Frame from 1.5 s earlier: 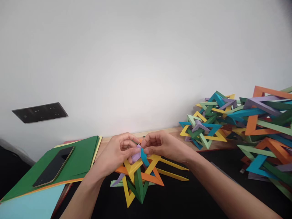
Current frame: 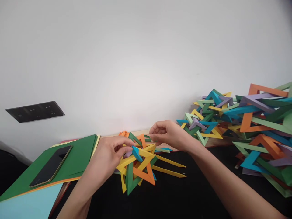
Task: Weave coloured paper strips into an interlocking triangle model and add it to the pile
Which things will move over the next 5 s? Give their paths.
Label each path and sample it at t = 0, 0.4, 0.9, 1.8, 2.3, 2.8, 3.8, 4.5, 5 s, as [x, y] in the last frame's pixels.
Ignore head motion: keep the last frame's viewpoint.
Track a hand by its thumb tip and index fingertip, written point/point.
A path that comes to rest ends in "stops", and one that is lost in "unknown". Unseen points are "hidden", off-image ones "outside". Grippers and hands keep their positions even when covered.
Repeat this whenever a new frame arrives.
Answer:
interlocking paper triangle model: [137, 163] [134, 163] [128, 161] [128, 157] [127, 156] [122, 154] [117, 151] [109, 157] [108, 157]
yellow folded paper strip: [169, 161] [169, 161] [169, 161] [170, 160] [166, 141] [146, 129] [141, 140] [128, 160] [132, 147]
left hand: [132, 145]/[135, 150] [127, 149]/[128, 153] [123, 143]/[125, 146] [125, 137]/[125, 137] [121, 137]/[122, 137] [115, 136]/[115, 135] [110, 136]/[108, 135] [102, 141]/[102, 138] [96, 146]/[100, 140]
right hand: [149, 136]/[151, 137] [161, 147]/[158, 149] [159, 157]/[159, 156] [158, 150]/[153, 149] [159, 127]/[157, 124] [155, 120]/[158, 122] [153, 144]/[155, 137] [147, 153]/[145, 148] [149, 135]/[151, 137]

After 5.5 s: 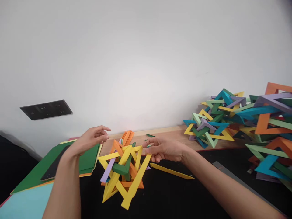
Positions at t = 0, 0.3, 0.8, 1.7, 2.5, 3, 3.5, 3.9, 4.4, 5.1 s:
interlocking paper triangle model: [122, 170] [126, 165] [125, 165] [135, 157] stops
yellow folded paper strip: [137, 181] [133, 187] [143, 188] [146, 139] [156, 147] [159, 145] [159, 146] [174, 156] [175, 176] [175, 176]
blue folded paper strip: [165, 148] [165, 148] [165, 148] [165, 148] [165, 148] [165, 148] [165, 148] [165, 148] [165, 148] [164, 138]
left hand: [110, 138]/[112, 134] [124, 138]/[122, 147] [129, 138]/[127, 138] [128, 139]/[130, 138] [126, 141]/[128, 140] [126, 141]/[128, 140] [127, 139]/[129, 139] stops
right hand: [143, 152]/[143, 150] [141, 156]/[143, 153] [144, 160]/[142, 156] [163, 139]/[164, 140] [170, 146]/[167, 144] [173, 147]/[171, 145] [170, 149]/[168, 147] [176, 153]/[180, 156] [174, 155]/[173, 152] [167, 144]/[174, 145]

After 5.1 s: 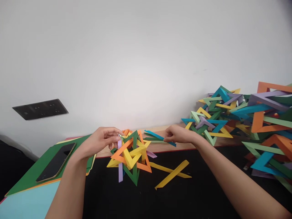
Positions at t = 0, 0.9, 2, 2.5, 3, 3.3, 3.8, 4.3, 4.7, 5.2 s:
interlocking paper triangle model: [131, 156] [132, 156] [132, 156] [133, 157] [135, 158] [133, 157] [137, 161] [136, 162] stops
blue folded paper strip: [160, 137] [152, 137] [152, 146] [141, 148] [136, 146] [140, 148] [142, 142] [141, 147] [138, 147] [136, 149]
left hand: [123, 138]/[124, 139] [123, 138]/[125, 139] [123, 138]/[125, 139] [126, 138]/[127, 140] [131, 140]/[132, 141] [128, 139]/[129, 139] [139, 143]/[143, 140] [134, 148]/[142, 144] [133, 147]/[141, 140] [133, 147]/[141, 141]
right hand: [165, 142]/[172, 144] [165, 148]/[168, 141] [163, 147]/[157, 144] [154, 150]/[152, 149] [153, 149]/[151, 149] [151, 135]/[150, 138] [139, 146]/[138, 146] [137, 150]/[140, 149] [138, 149]/[139, 150] [136, 151]/[139, 151]

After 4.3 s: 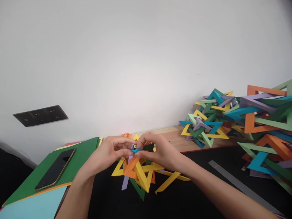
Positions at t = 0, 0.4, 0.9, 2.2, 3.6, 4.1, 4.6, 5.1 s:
left hand: [133, 152]/[141, 147] [132, 151]/[140, 144] [132, 151]/[140, 145] [133, 154]/[140, 148] [135, 155]/[140, 149] [137, 153]/[141, 148] [139, 153]/[141, 148] [140, 152]/[140, 151]
right hand: [136, 154]/[139, 153] [137, 152]/[138, 153] [136, 154]/[138, 155] [136, 154]/[139, 157] [135, 153]/[138, 155] [135, 153]/[138, 149] [141, 151]/[139, 150] [140, 152]/[131, 148]

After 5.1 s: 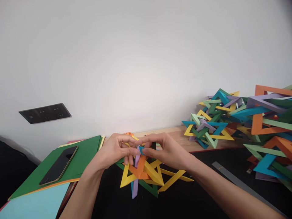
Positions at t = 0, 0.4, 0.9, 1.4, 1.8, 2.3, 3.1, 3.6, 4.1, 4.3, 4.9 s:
interlocking paper triangle model: [142, 168] [143, 168] [143, 168] [143, 168] [144, 168] [144, 169] [144, 169] [142, 165] [146, 163] [146, 165] [147, 168]
blue folded paper strip: [142, 150] [143, 149] [143, 149] [143, 149] [145, 150] [145, 151] [145, 151] [142, 144] [152, 163] [154, 168] [148, 171]
left hand: [143, 151]/[143, 150] [142, 151]/[144, 147] [143, 151]/[141, 149] [146, 151]/[140, 150] [148, 152]/[143, 150] [149, 153]/[142, 152] [148, 152]/[144, 151] [144, 145]/[141, 149] [140, 142]/[141, 153] [141, 141]/[142, 150] [146, 147]/[144, 145]
right hand: [143, 150]/[133, 146] [144, 148]/[134, 144] [142, 148]/[137, 145] [143, 147]/[137, 146] [146, 146]/[134, 144] [146, 146]/[134, 146] [146, 148]/[136, 149] [145, 143]/[138, 142] [147, 144]/[140, 145] [148, 147]/[140, 145] [143, 144]/[138, 144]

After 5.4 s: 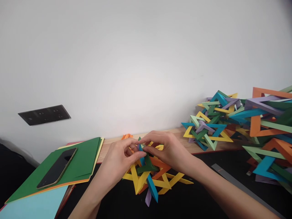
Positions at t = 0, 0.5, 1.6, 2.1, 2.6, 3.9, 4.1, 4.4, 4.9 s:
interlocking paper triangle model: [146, 170] [147, 171] [148, 171] [151, 171] stops
blue folded paper strip: [148, 174] [148, 174] [148, 174] [153, 175] stops
right hand: [145, 148]/[137, 145] [147, 147]/[137, 146] [145, 147]/[141, 148] [148, 149]/[143, 146] [147, 148]/[147, 147] [149, 149]/[148, 149] [150, 147]/[149, 149] [149, 145]/[146, 147] [150, 148]/[147, 147]

